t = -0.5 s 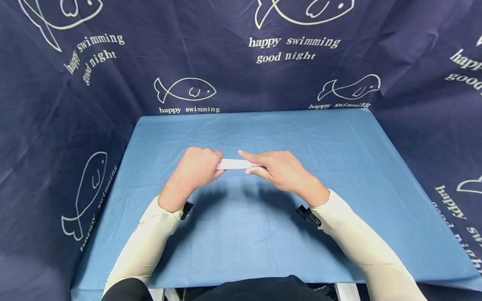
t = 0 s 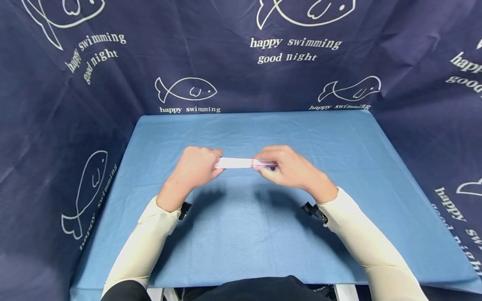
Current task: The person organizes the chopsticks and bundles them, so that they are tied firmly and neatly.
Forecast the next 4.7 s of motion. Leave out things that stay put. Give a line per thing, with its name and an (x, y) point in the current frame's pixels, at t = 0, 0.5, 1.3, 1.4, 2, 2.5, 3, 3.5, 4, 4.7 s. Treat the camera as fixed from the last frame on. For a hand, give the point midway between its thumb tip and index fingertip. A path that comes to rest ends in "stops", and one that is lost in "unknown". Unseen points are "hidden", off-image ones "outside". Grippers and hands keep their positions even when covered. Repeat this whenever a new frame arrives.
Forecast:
left hand: (223, 164) (226, 161) (226, 164) (225, 163) (230, 165) (227, 163) (224, 169) (214, 142) (224, 166) (223, 167)
right hand: (258, 168) (246, 164) (258, 162) (255, 160) (247, 163) (249, 163) (256, 165) (257, 165) (265, 157) (268, 167)

